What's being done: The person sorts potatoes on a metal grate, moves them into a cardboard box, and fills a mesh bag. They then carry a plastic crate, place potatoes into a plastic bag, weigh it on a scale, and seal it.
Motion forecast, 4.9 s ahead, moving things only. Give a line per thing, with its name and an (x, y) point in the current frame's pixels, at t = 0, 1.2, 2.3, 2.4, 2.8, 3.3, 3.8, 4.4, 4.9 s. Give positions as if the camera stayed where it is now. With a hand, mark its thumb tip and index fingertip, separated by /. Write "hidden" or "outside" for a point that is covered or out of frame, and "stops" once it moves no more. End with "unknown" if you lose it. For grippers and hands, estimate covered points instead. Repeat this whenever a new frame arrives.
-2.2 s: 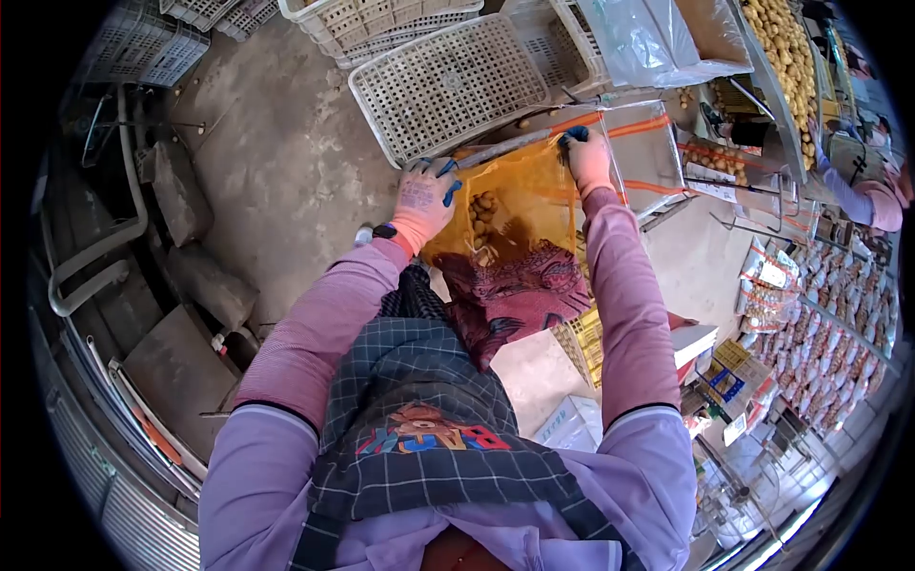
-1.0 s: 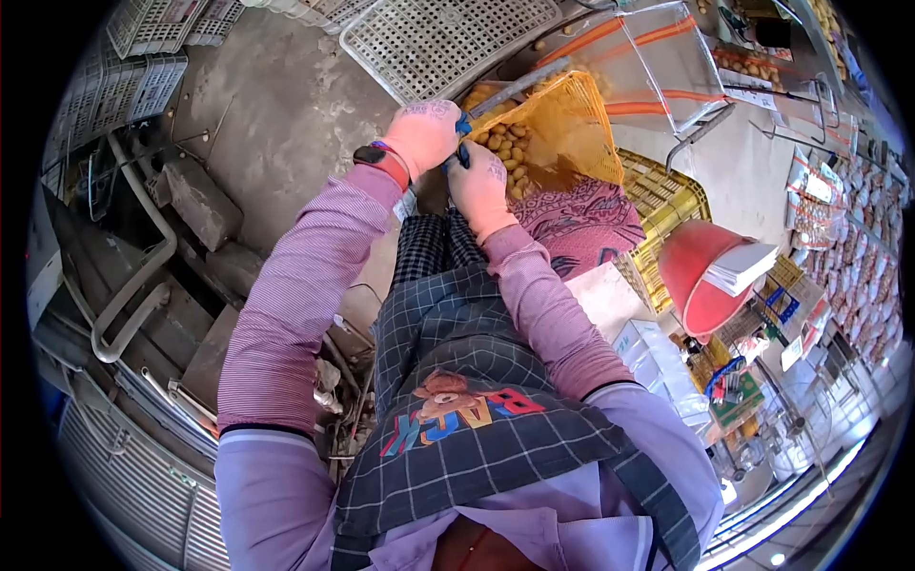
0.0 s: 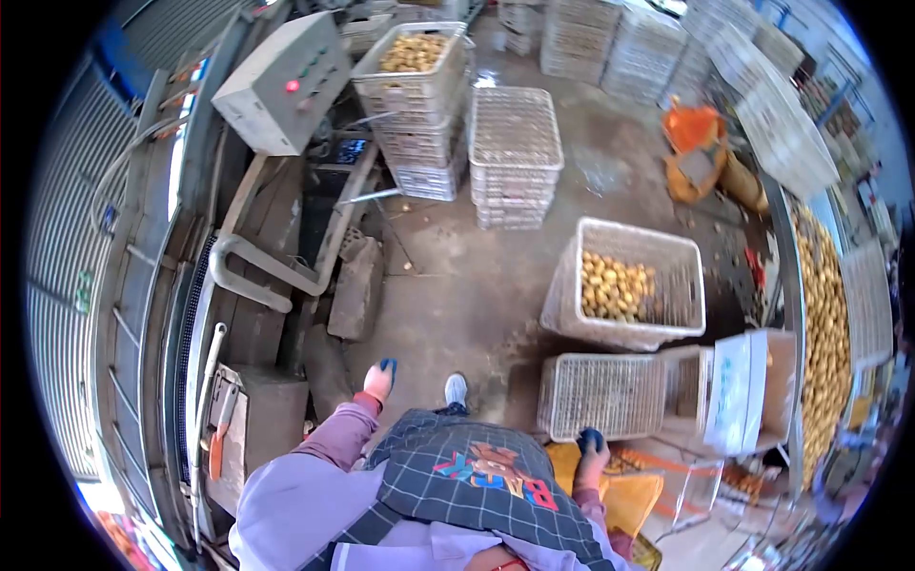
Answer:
empty white plastic crate: (513, 131) (507, 101) (623, 104) (603, 180) (664, 330) (639, 402) (644, 391) (619, 394) (643, 399)
left hand: (392, 361)/(390, 363) (481, 132)/(462, 140) (511, 50)/(530, 56) (534, 100)/(553, 110) (613, 194)/(629, 210) (652, 285)/(650, 301) (586, 380)/(571, 403) (552, 402)/(551, 407) (552, 436)/(541, 433)
right hand: (590, 433)/(587, 429) (553, 146)/(555, 151) (699, 159)/(702, 144) (673, 255)/(665, 232) (675, 485)/(681, 443) (593, 519)/(604, 505) (467, 448)/(470, 450) (386, 460)/(385, 455) (360, 517)/(356, 507)

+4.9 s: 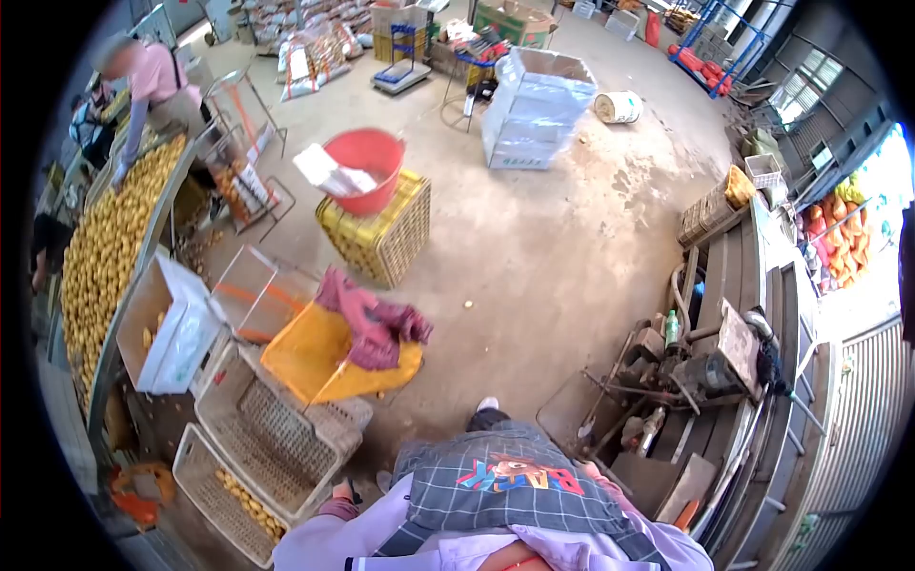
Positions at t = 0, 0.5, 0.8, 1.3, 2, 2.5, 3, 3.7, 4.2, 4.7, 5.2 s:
left hand: (345, 464)/(355, 468) (458, 263)/(452, 261) (608, 50)/(616, 48) outside outside (208, 35)/(197, 35) (101, 92)/(86, 92) unknown
right hand: (568, 459)/(568, 463) (569, 238)/(565, 240) (597, 214)/(596, 221) (475, 69)/(474, 74) (340, 70)/(342, 72) (234, 99)/(236, 103) (162, 139)/(161, 143) (154, 173)/(150, 174) (159, 174)/(154, 177) (172, 157)/(170, 159) (151, 168)/(152, 168)

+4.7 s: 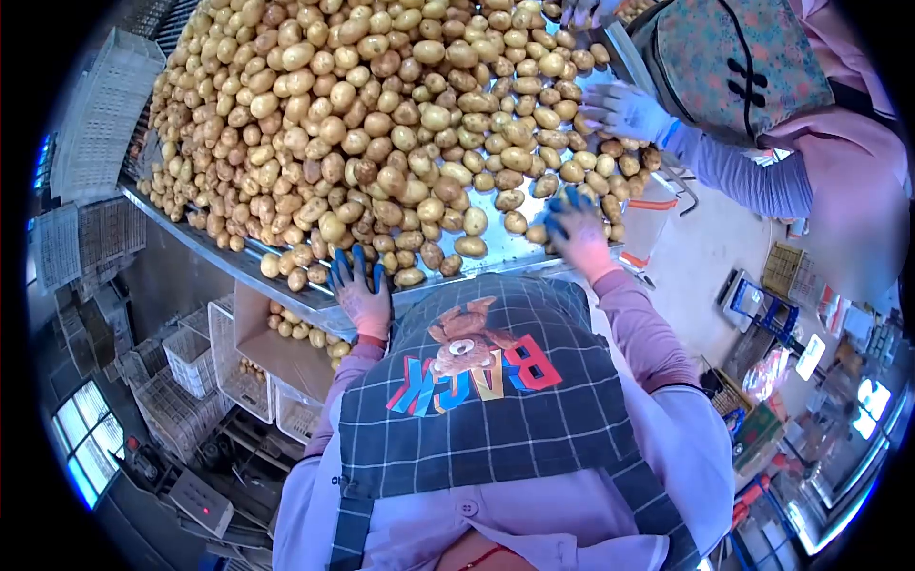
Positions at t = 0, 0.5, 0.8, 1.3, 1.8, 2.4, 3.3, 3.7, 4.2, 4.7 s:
left hand: (381, 271)/(356, 248) (379, 270)/(356, 248) (380, 270)/(349, 250) (379, 269)/(345, 250) (413, 276)/(400, 247) (386, 295)/(371, 277) (398, 275)/(383, 253) (361, 230)/(334, 213) (302, 245)/(295, 236) (332, 168)/(327, 155)
right hand: (551, 231)/(550, 213) (500, 216)/(506, 204) (493, 243)/(479, 213) (527, 235)/(518, 219) (537, 222)/(534, 198) (443, 210)/(435, 193) (475, 192)/(479, 166) (522, 188)/(521, 176) (497, 150)/(498, 130) (460, 118)/(471, 102)

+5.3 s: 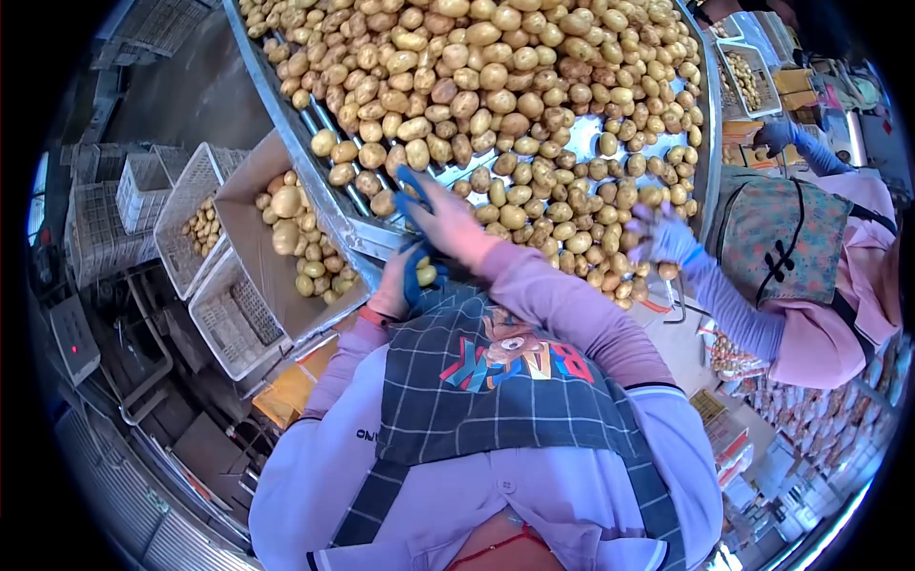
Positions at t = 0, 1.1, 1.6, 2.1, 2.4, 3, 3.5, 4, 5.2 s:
handful of small potatoes: (425, 271) (426, 252) (460, 268) (429, 268) (391, 293) (320, 381) hidden hidden hidden
left hand: (426, 246)/(439, 243) (427, 220)/(434, 207) (464, 240)/(483, 232) (436, 269)/(446, 240) (366, 277)/(389, 260) (301, 375)/(310, 365) (323, 332)/(295, 329) (370, 127)/(346, 101) (267, 256)/(259, 248)
right hand: (403, 208)/(404, 178) (573, 189)/(573, 170) (569, 226)/(563, 209) (472, 245)/(469, 211) (462, 188)/(459, 168) (341, 232)/(336, 206) (367, 230)/(360, 207) (510, 261)/(518, 233) (596, 226)/(598, 214)

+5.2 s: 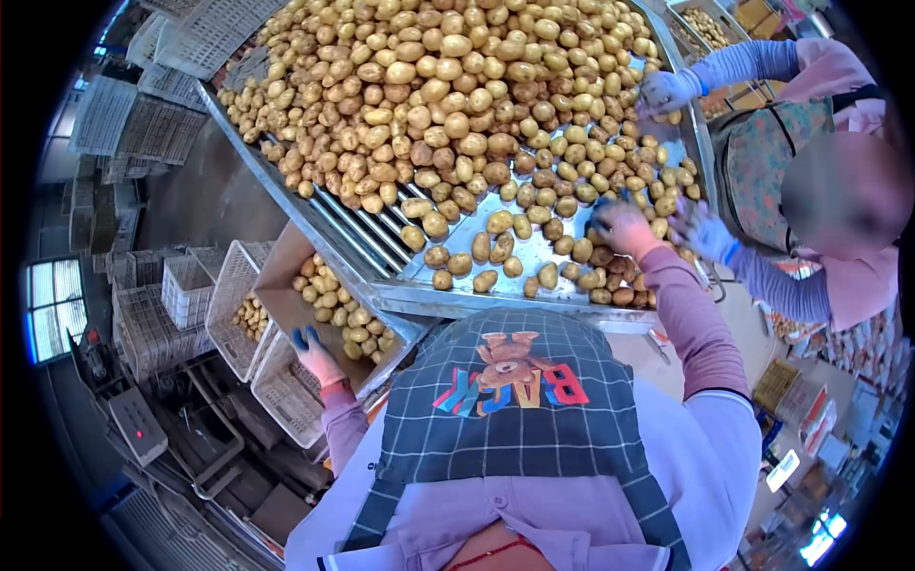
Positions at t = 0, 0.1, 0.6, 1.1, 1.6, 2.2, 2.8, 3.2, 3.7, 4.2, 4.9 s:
handful of large potatoes: hidden hidden hidden hidden hidden (371, 184) (349, 257) (341, 292) (333, 330) hidden hidden
left hand: (308, 329)/(300, 324) (315, 280)/(302, 273) (444, 242)/(447, 229) (486, 148)/(469, 128) (365, 72)/(370, 68) (359, 167)/(371, 153) (497, 161)/(497, 135) (496, 196)/(482, 170) (335, 337)/(319, 324) (451, 193)/(436, 179) (396, 216)/(406, 207)
right hand: (596, 232)/(596, 219) (566, 175)/(569, 165) (536, 182)/(542, 173) (471, 218)/(472, 198) (545, 212)/(532, 221) (467, 169)/(460, 148) (501, 242)/(512, 222) (574, 230)/(558, 231) (355, 312)/(357, 288) (576, 236)/(576, 211) (468, 204)/(469, 186)

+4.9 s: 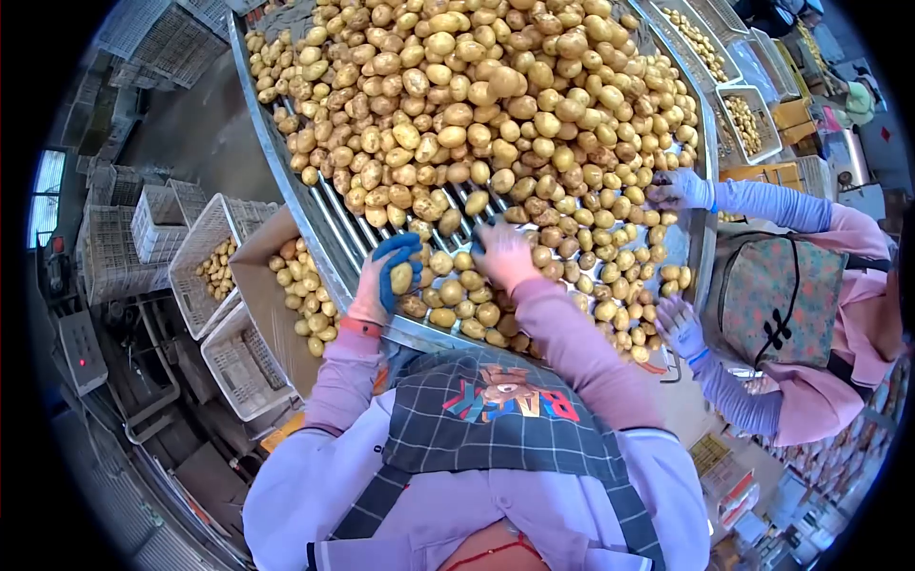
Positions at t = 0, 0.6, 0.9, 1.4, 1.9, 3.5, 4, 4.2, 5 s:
clear orange-striped bag of potatoes: hidden hidden hidden hidden hidden (655, 471) (646, 494) (641, 500) (588, 520)
metal bag stand: hidden hidden hidden hidden hidden (647, 453) (611, 489) (611, 502) (578, 518)
handful of large potatoes: (402, 277) (424, 276) (435, 276) (454, 275) (321, 306) hidden hidden hidden hidden
handful of large potatoes: hidden (566, 302) (519, 143) (537, 203) (405, 312) hidden hidden hidden hidden
left hand: (405, 248)/(416, 239) (535, 190)/(525, 160) (499, 243)/(490, 210) (452, 290)/(458, 262) (308, 308)/(329, 278) (653, 501)/(640, 495) (640, 497)/(633, 496) (643, 498)/(637, 496) (601, 527)/(595, 519)
right hand: (476, 249)/(481, 230) (568, 281)/(556, 280) (518, 150)/(514, 131) (528, 189)/(526, 178) (409, 334)/(402, 294) (666, 475)/(661, 464) (677, 486)/(676, 484) (675, 490)/(675, 488) (626, 502)/(619, 500)

